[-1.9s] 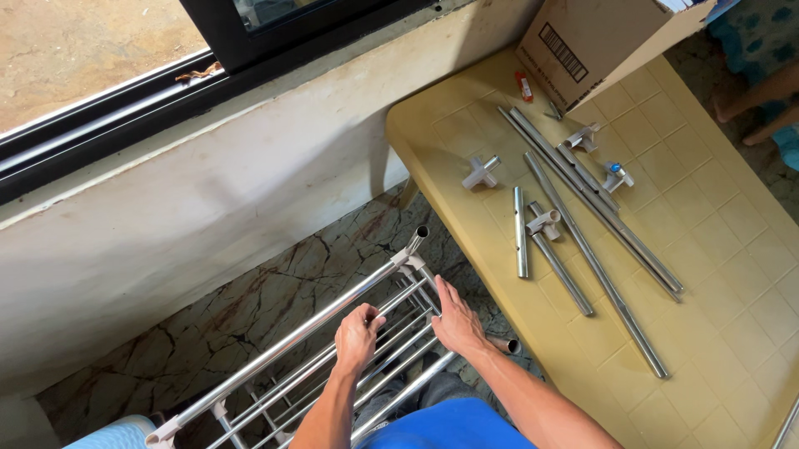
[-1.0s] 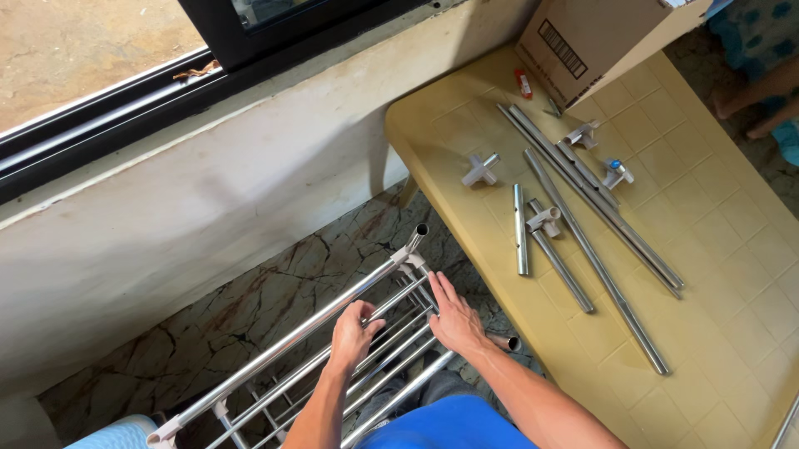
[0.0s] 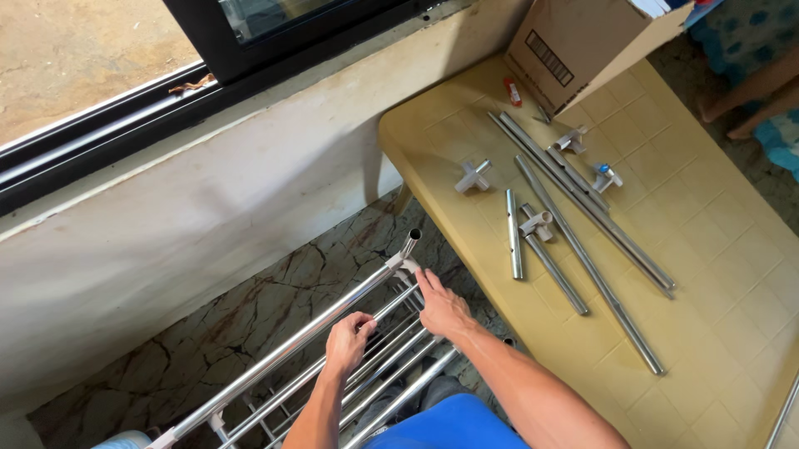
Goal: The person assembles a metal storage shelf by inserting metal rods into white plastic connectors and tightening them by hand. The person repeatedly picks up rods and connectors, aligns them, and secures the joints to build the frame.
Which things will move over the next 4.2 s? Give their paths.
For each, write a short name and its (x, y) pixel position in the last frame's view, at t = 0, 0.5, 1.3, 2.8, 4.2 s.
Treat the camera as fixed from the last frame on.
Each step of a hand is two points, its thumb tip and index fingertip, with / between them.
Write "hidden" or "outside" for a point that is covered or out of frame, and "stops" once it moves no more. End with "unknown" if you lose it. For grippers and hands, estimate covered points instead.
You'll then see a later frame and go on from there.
metal shelf frame with white connectors: (308, 374) (310, 376) (312, 377) (320, 394) (321, 398)
left hand: (374, 322)/(372, 320) (381, 324)/(369, 306) (399, 351)/(394, 351) (412, 354)/(400, 348) (414, 354)/(407, 351)
right hand: (429, 311)/(421, 268) (433, 301)/(435, 265) (449, 325)/(453, 294) (445, 311)/(438, 310) (448, 313)/(440, 309)

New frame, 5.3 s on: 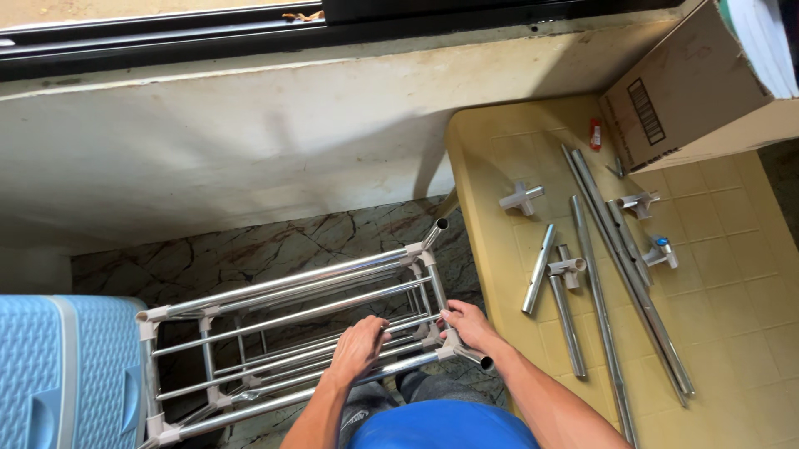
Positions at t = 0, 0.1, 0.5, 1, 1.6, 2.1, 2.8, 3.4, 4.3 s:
left hand: (390, 333)/(385, 327) (388, 332)/(380, 331) (381, 315)/(378, 299) (365, 296)/(365, 297) (362, 295)/(364, 296) (398, 316)/(398, 298) (442, 357)/(444, 338) (441, 357)/(445, 335) (440, 358)/(448, 325)
right hand: (440, 310)/(436, 304) (440, 310)/(438, 303) (436, 291)/(436, 285) (436, 290)/(434, 283) (434, 289)/(433, 284) (439, 295)/(443, 289) (463, 367)/(469, 363) (461, 349)/(467, 357) (466, 365)/(465, 345)

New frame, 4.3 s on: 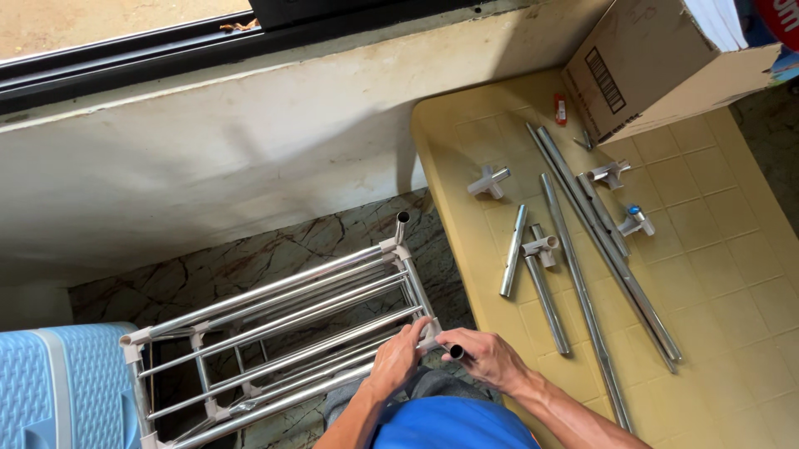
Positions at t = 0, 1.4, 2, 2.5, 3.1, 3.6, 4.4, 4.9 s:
left hand: (422, 353)/(428, 320) (422, 362)/(418, 305) (421, 362)/(413, 304) (410, 356)/(400, 302) (402, 366)/(389, 315) (399, 364)/(387, 317) stops
right hand: (441, 357)/(439, 338) (451, 370)/(440, 342) (444, 369)/(439, 350) (454, 366)/(441, 347) (454, 365)/(442, 345) (451, 366)/(442, 341) (444, 366)/(446, 345) (436, 364)/(440, 339)

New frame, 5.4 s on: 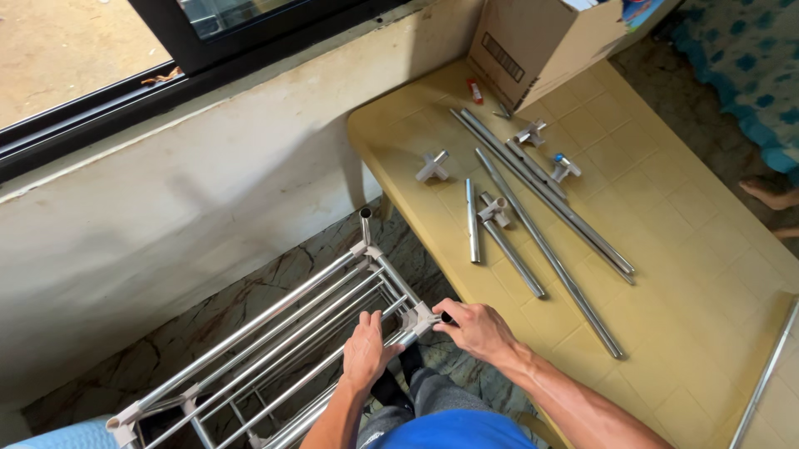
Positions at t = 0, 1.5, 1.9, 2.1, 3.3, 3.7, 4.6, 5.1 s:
metal shelf frame with white connectors: (272, 372) (286, 366) (284, 370) (284, 371) (282, 375) (285, 365) (294, 367) (291, 375)
left hand: (400, 351)/(378, 314) (403, 354)/(381, 311) (399, 353)/(377, 335) (401, 357)/(379, 335) (441, 356)/(429, 330) (436, 347)/(434, 330) (447, 341)/(444, 320) (442, 343)/(434, 330)
right hand: (435, 329)/(439, 311) (438, 335)/(434, 318) (441, 337)/(434, 317) (440, 340)/(436, 323) (445, 347)/(432, 325) (440, 347)/(438, 324) (447, 343)/(437, 324) (442, 349)/(447, 328)

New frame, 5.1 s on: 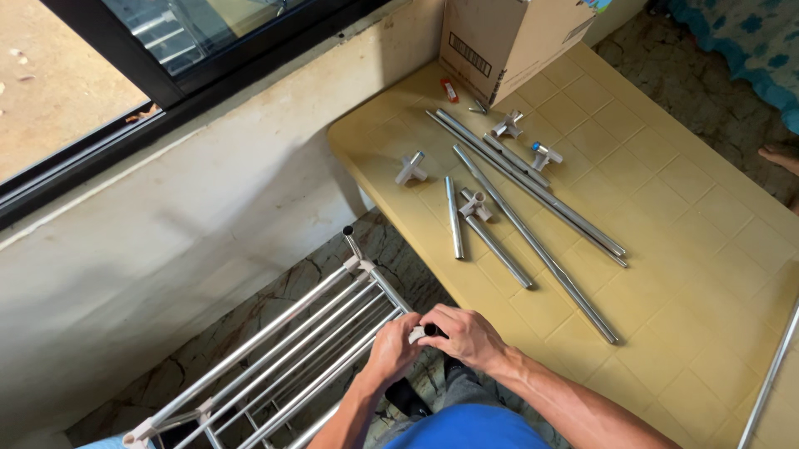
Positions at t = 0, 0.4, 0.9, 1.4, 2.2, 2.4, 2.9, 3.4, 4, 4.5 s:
metal shelf frame with white connectors: (277, 379) (272, 380) (274, 383) (271, 384) (273, 378) (271, 380) (266, 385) (264, 390) (275, 395) (281, 393)
right hand: (422, 345)/(427, 324) (422, 341)/(419, 324) (425, 341)/(417, 320) (421, 350)/(419, 319) (422, 341)/(420, 320) (417, 340)/(422, 322) (418, 342)/(418, 324) (423, 345)/(416, 326) (434, 346)/(417, 329) (429, 345)/(448, 331)

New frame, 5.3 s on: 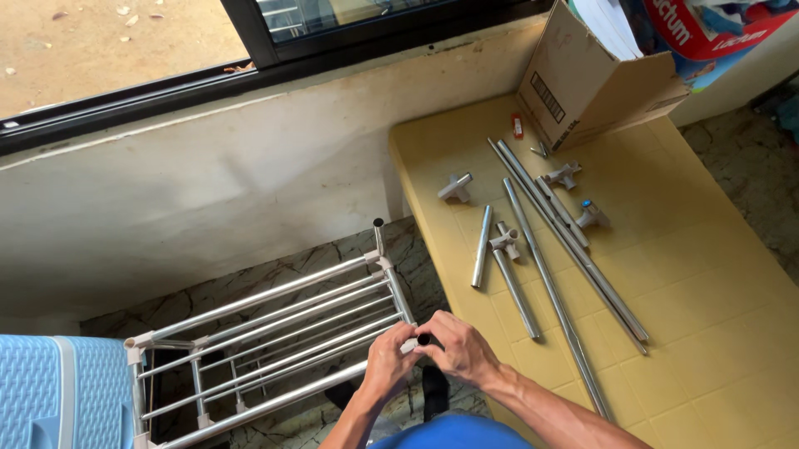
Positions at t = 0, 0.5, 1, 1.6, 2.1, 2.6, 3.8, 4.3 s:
right hand: (418, 349)/(421, 332) (419, 352)/(414, 335) (419, 358)/(411, 340) (419, 358)/(410, 342) (417, 361)/(411, 337) (417, 356)/(409, 328) (419, 350)/(418, 328) (475, 326)/(479, 313)

